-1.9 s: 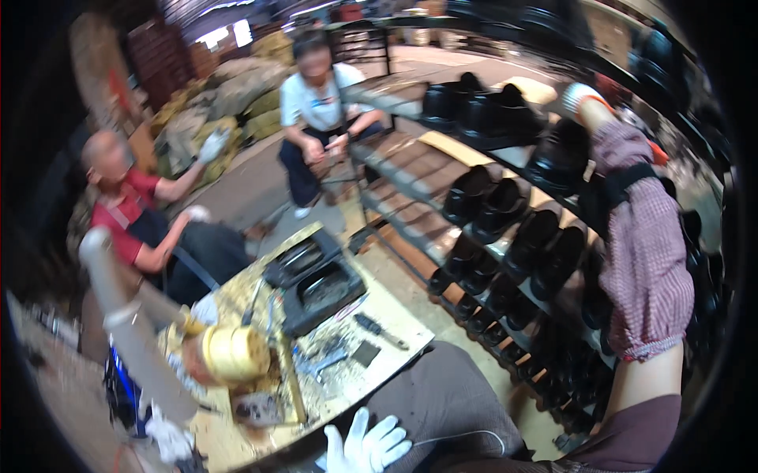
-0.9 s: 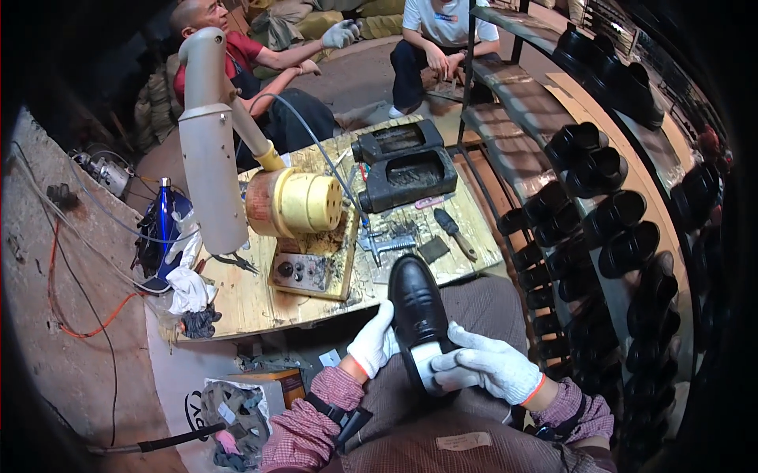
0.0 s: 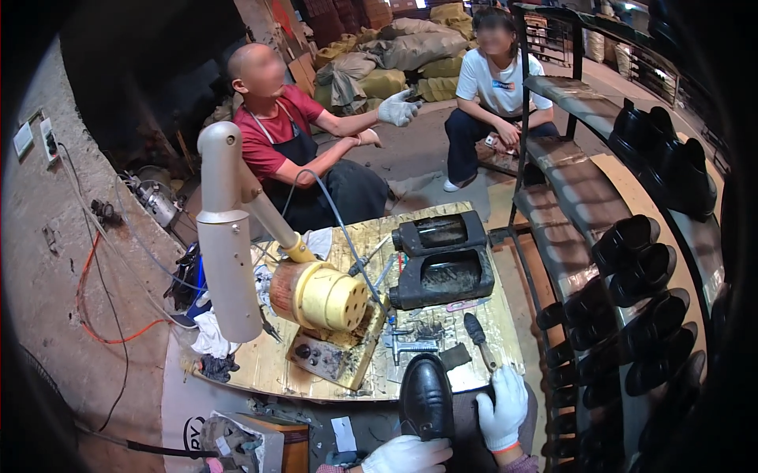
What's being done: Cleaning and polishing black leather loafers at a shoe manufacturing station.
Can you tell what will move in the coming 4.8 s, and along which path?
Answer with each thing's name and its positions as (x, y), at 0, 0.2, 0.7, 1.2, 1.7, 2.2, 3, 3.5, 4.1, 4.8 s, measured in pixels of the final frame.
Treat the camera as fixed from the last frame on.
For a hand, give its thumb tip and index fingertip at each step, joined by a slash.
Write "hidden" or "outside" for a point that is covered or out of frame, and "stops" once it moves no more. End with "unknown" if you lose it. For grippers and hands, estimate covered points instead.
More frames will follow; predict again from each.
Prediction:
black leather loafer: (426, 408) (427, 409) (428, 415) (428, 415) (428, 415) (428, 415) (428, 415) (430, 409) (400, 420) (398, 416)
thin flat metal scraper: hidden hidden hidden hidden hidden hidden (450, 385) (534, 363) hidden hidden
left hand: (435, 460)/(439, 459) (430, 464)/(436, 455) (421, 328)/(416, 317) (417, 327)/(414, 321) (416, 320)/(413, 318) (416, 323)/(411, 321) (414, 421)/(413, 415) (430, 467)/(439, 456) (385, 445)/(389, 451) (404, 441)/(410, 419)
right hand: (483, 396)/(498, 374) (482, 396)/(497, 375) (483, 392)/(497, 369) (483, 393)/(495, 372) (480, 397)/(494, 375) (480, 395)/(494, 372) (496, 398)/(502, 363) (562, 355)/(542, 346) (474, 232)/(470, 221) (482, 250)/(476, 247)

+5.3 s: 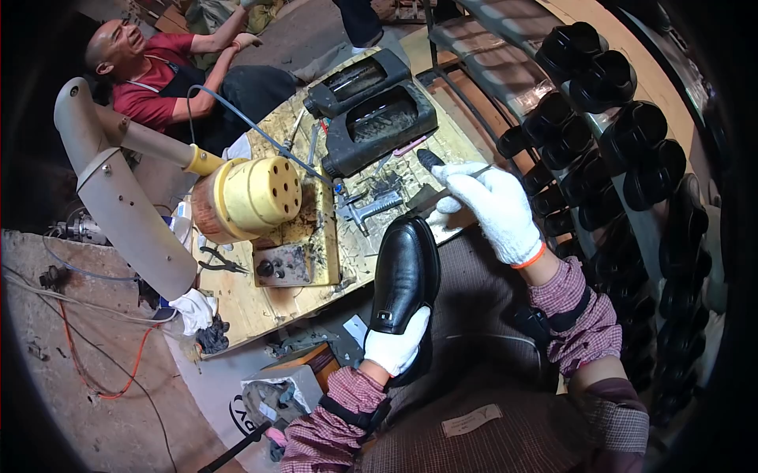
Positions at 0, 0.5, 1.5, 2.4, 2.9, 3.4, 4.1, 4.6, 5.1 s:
thin flat metal scraper: (448, 189) (441, 197) hidden (424, 209) (422, 209) (460, 214) (444, 216) (443, 218) (451, 214)
left hand: (425, 314)/(416, 298) (428, 313)/(414, 295) (434, 308)/(420, 287) stops
right hand: (454, 177)/(438, 175) (449, 190)/(435, 190) (417, 226)/(417, 214) (424, 195)/(426, 195) (427, 213)/(425, 211) (456, 209)/(442, 203) (450, 223)/(445, 209) (449, 228)/(444, 217) (459, 219)/(452, 212)

